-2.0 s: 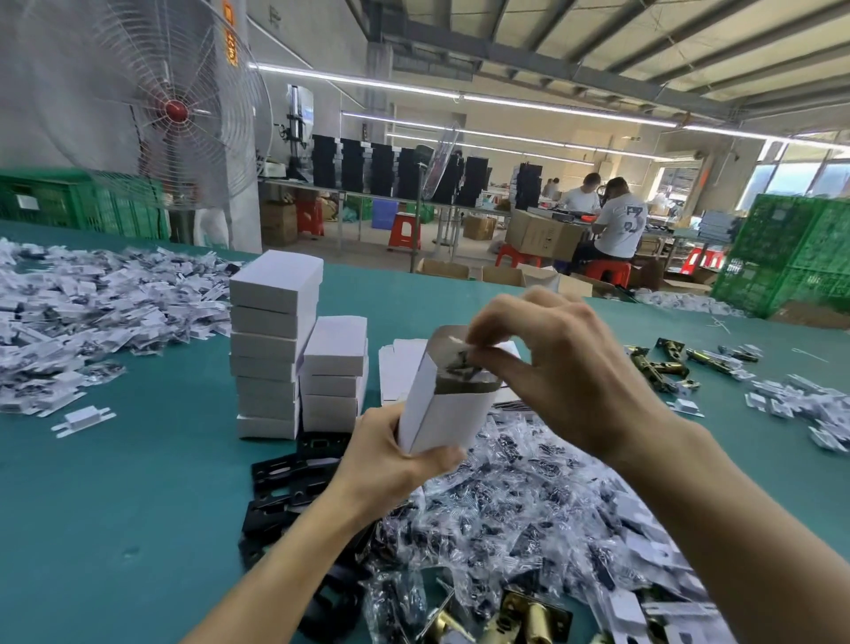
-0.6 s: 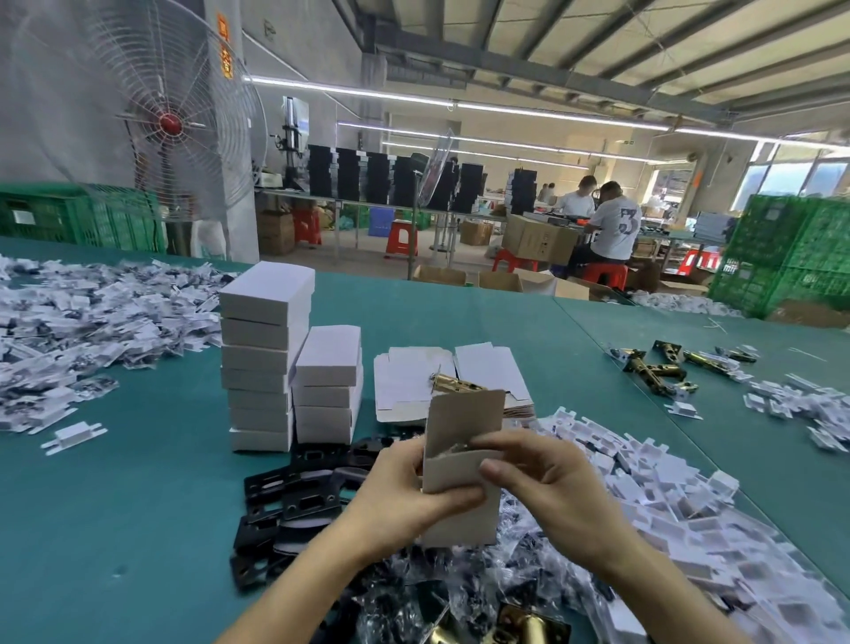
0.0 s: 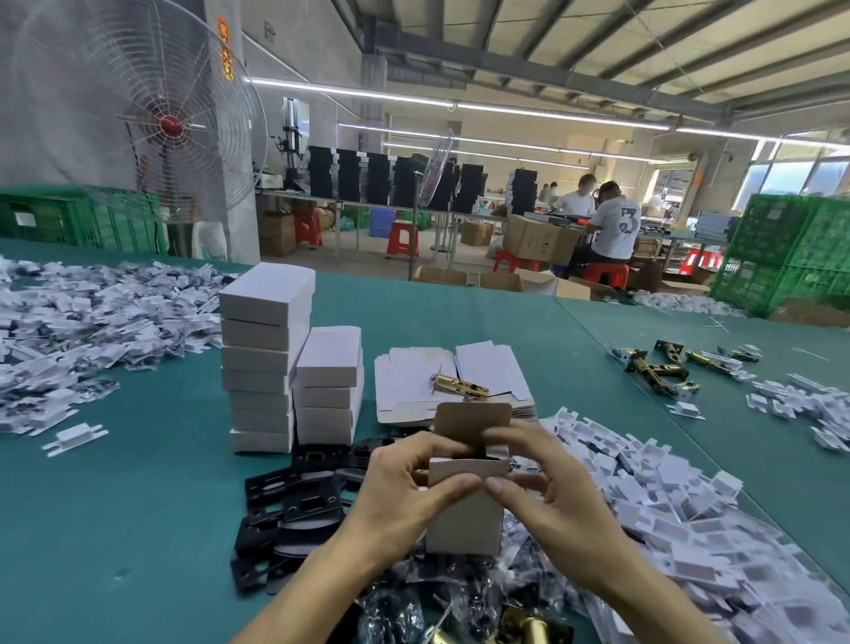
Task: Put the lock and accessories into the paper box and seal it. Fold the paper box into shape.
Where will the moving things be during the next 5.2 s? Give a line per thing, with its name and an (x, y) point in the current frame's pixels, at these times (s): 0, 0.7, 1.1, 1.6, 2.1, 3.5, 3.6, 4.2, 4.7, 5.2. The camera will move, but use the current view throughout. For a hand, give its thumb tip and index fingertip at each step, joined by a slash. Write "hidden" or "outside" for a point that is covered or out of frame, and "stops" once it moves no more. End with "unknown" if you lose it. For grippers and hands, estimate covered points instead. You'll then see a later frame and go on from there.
white paper box: (466, 498) (466, 498) (467, 497) (467, 500) (477, 424) (329, 334) stops
brass door latch: (460, 388) (460, 388) (460, 388) (460, 388) (460, 388) (460, 388) (460, 388) (456, 385) (464, 375) (470, 366)
left hand: (479, 478)/(474, 449) (462, 452)/(431, 444) (455, 442)/(456, 426) (469, 479)/(459, 458) (448, 418)/(432, 390) (345, 342)/(315, 373) (341, 339)/(330, 374) (432, 411)/(420, 399) (382, 396)/(394, 385) (404, 392)/(413, 371)
right hand: (484, 474)/(476, 435) (485, 460)/(483, 443) (491, 458)/(480, 438) (495, 484)/(475, 452) (507, 418)/(514, 388) (464, 450)/(457, 441) (472, 445)/(465, 437) (462, 387)/(460, 379) (472, 383)/(471, 384) (483, 372)/(477, 379)

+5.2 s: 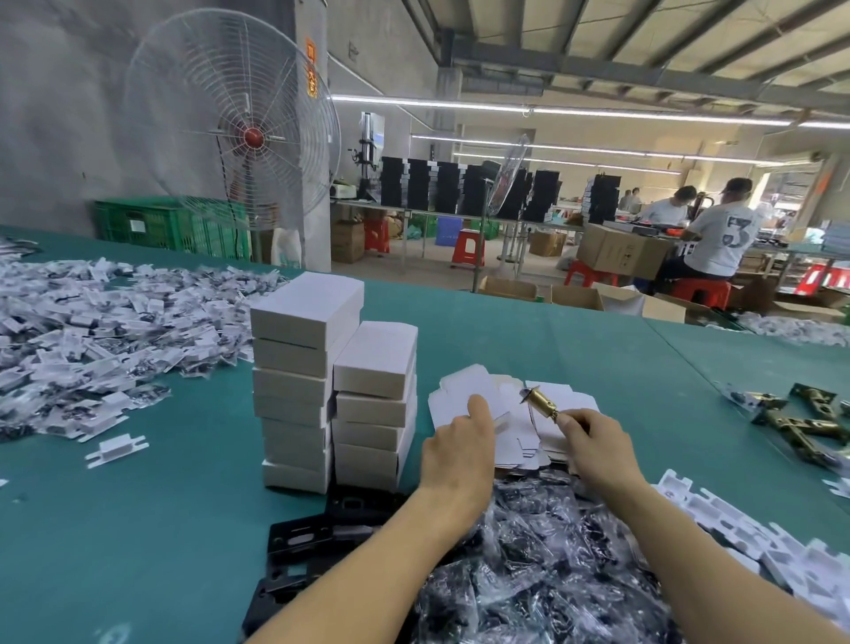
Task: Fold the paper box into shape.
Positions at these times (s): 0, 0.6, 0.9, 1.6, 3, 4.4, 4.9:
white paper box: (485, 414) (514, 422) (510, 424) (510, 426) (505, 403) (491, 535) (490, 540)
brass door latch: (546, 406) (581, 393) (551, 407) (562, 403) hidden hidden hidden
left hand: (462, 433)/(474, 407) (500, 420)/(496, 425) (504, 439)/(462, 403) (530, 451)/(516, 428) (454, 421)/(477, 444) (511, 616)/(521, 438) (533, 609)/(494, 502)
right hand: (562, 414)/(554, 422) (592, 407)/(581, 416) (569, 414)/(563, 427) (579, 411)/(571, 421) (608, 377)/(581, 378) (555, 535)/(587, 510) (499, 565)/(484, 553)

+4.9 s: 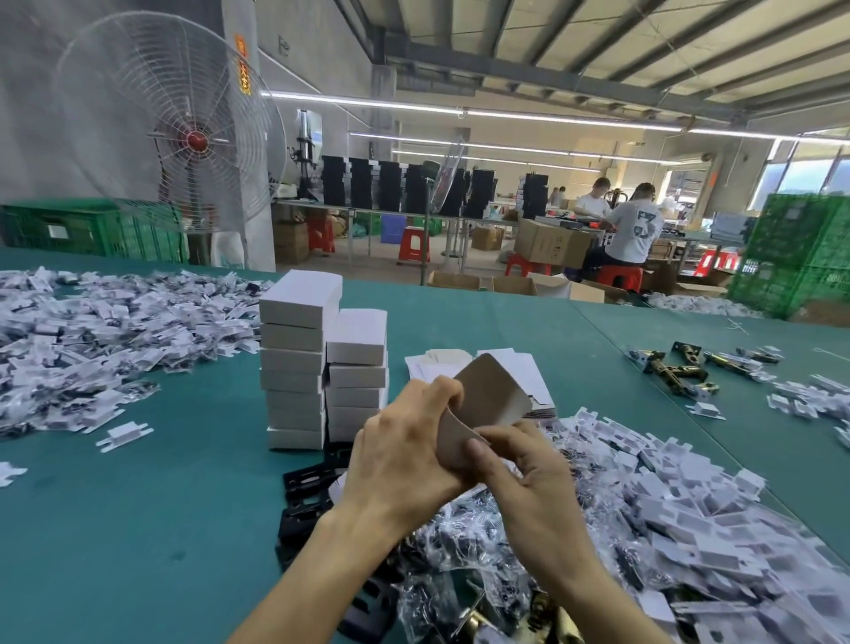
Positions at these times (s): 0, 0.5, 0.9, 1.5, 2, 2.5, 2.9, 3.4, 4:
white paper box: (458, 432) (461, 430) (467, 433) (469, 449) (482, 439) (472, 440) (475, 439) (460, 428) (451, 446)
left hand: (486, 463)/(460, 408) (486, 475)/(462, 379) (488, 475)/(479, 369) (487, 491)/(483, 379) (498, 483)/(488, 370) (503, 477)/(488, 368) (503, 480)/(485, 364) (496, 465)/(466, 351) (499, 451)/(459, 382)
right hand: (465, 446)/(455, 441) (500, 423)/(470, 418) (515, 411)/(494, 402) (481, 454)/(484, 417) (522, 403)/(511, 384) (494, 408)/(479, 383) (507, 414)/(499, 395) (503, 417)/(475, 389) (498, 420)/(481, 396)

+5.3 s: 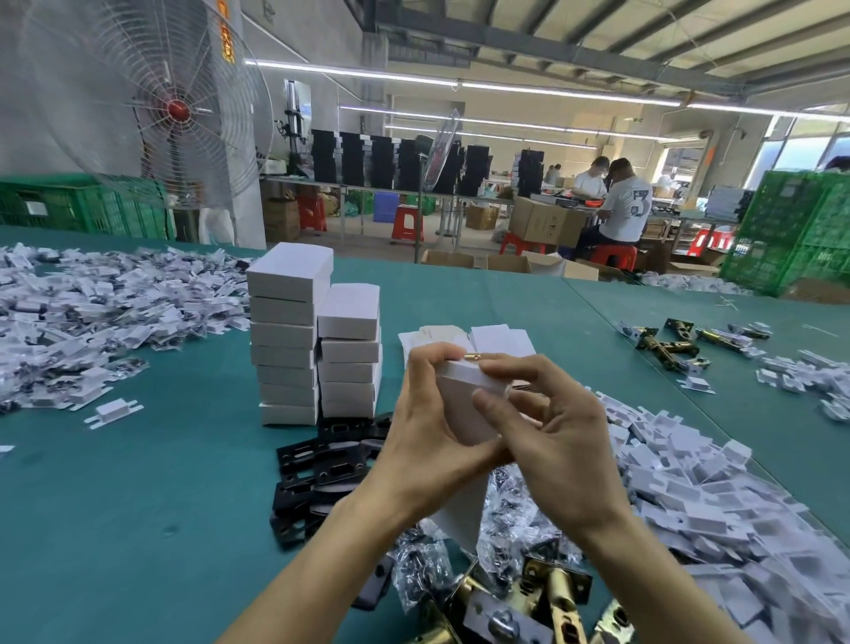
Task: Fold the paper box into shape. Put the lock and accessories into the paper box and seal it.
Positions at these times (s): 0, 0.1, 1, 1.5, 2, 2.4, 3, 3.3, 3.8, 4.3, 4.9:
white paper box: (467, 438) (477, 445) (481, 461) (471, 411) (468, 399) (461, 359) (411, 366) (436, 344) (434, 371) (437, 390) (423, 370)
brass door latch with silver faceplate: (506, 623) (506, 623) (506, 623) (506, 623) (506, 623) (506, 623) (506, 623) (506, 623) (506, 623) (487, 592) (495, 567)
left hand: (525, 436)/(467, 356) (523, 436)/(481, 355) (478, 407)/(486, 387) (527, 441)/(462, 327) (487, 446)/(469, 332) (429, 327)/(488, 376) (440, 359)/(422, 344) (468, 381)/(450, 345) (457, 412)/(436, 377) (460, 430)/(435, 392) (442, 394)/(417, 370)
right hand: (472, 398)/(476, 371) (496, 390)/(500, 363) (508, 415)/(491, 383) (503, 385)/(503, 364) (476, 402)/(487, 353) (468, 418)/(506, 374) (469, 451)/(444, 418) (563, 502)/(563, 507) (497, 568)/(508, 581) (466, 601)/(488, 593) (461, 563)/(489, 577)

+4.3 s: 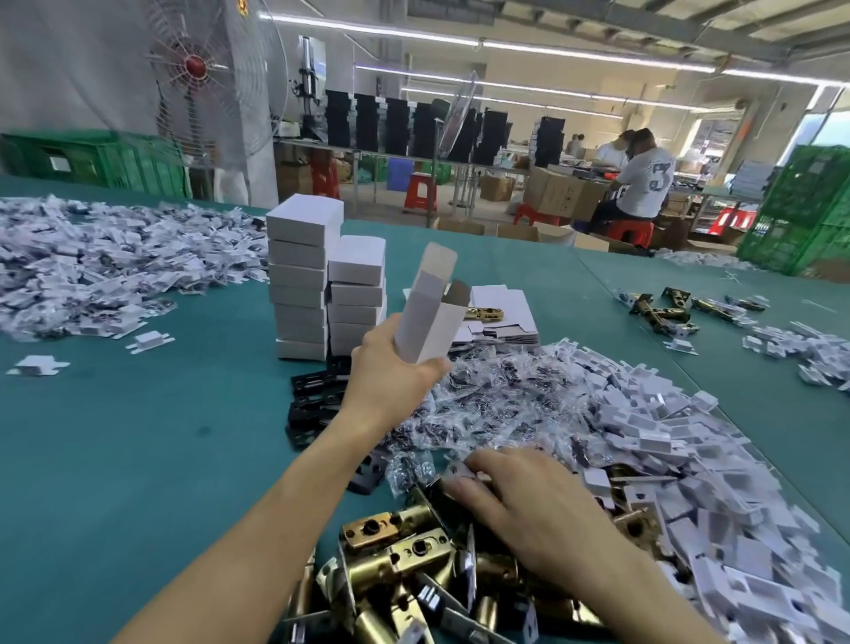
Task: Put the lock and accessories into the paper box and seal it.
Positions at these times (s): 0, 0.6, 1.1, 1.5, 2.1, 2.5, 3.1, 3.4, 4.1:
white paper box: (429, 323) (419, 309) (414, 290) (431, 308) (457, 343) (453, 361) (448, 354) (434, 337) (420, 323)
brass door latch with silver faceplate: (461, 481) (470, 465) (462, 438) (511, 394) (530, 323) (506, 292) hidden hidden hidden
left hand: (448, 357)/(427, 324) (435, 330)/(414, 309) (435, 318)/(416, 296) (448, 336)/(433, 310) (462, 380)/(464, 341) (463, 398)/(467, 367) (460, 384)/(459, 350) (454, 366)/(445, 333) (446, 355)/(436, 327)
right hand: (442, 479)/(463, 483) (440, 453)/(465, 474) (433, 414)/(454, 450) (514, 350)/(487, 386) (491, 335)/(552, 258) (480, 320)/(495, 247) (469, 298)/(464, 302) (604, 388)/(583, 370) (624, 408)/(597, 395)

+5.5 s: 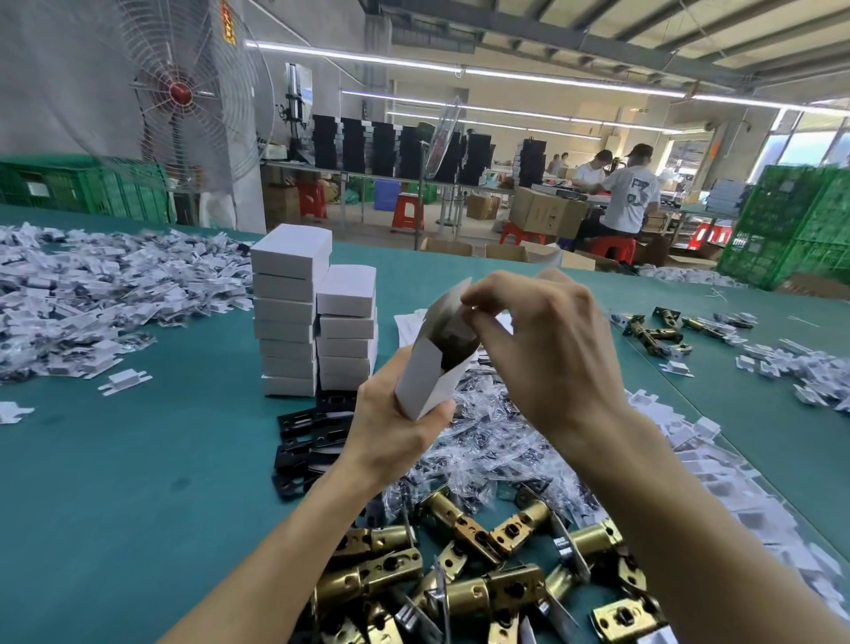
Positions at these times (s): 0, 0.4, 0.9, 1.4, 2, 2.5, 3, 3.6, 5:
white paper box: (436, 364) (433, 368) (340, 308) (357, 318) (369, 335) (408, 355) (409, 356) (418, 356) (440, 382)
black strike plate: hidden hidden hidden hidden (459, 361) (419, 333) (428, 333) hidden hidden
small clear bag of screws: hidden hidden hidden hidden hidden hidden hidden (507, 397) (445, 349)
left hand: (452, 400)/(446, 362) (446, 403)/(445, 366) (365, 336)/(345, 308) (372, 356)/(353, 325) (376, 375)/(366, 333) (422, 399)/(417, 368) (423, 402)/(423, 363) (431, 406)/(423, 377) (456, 417)/(453, 377)
right hand: (471, 311)/(468, 308) (467, 333)/(444, 337) (402, 444)/(401, 431) (358, 477)/(358, 445) (468, 357)/(455, 345) (438, 318)/(437, 311) (441, 315)/(419, 312) (505, 386)/(498, 395) (452, 342)/(439, 354)

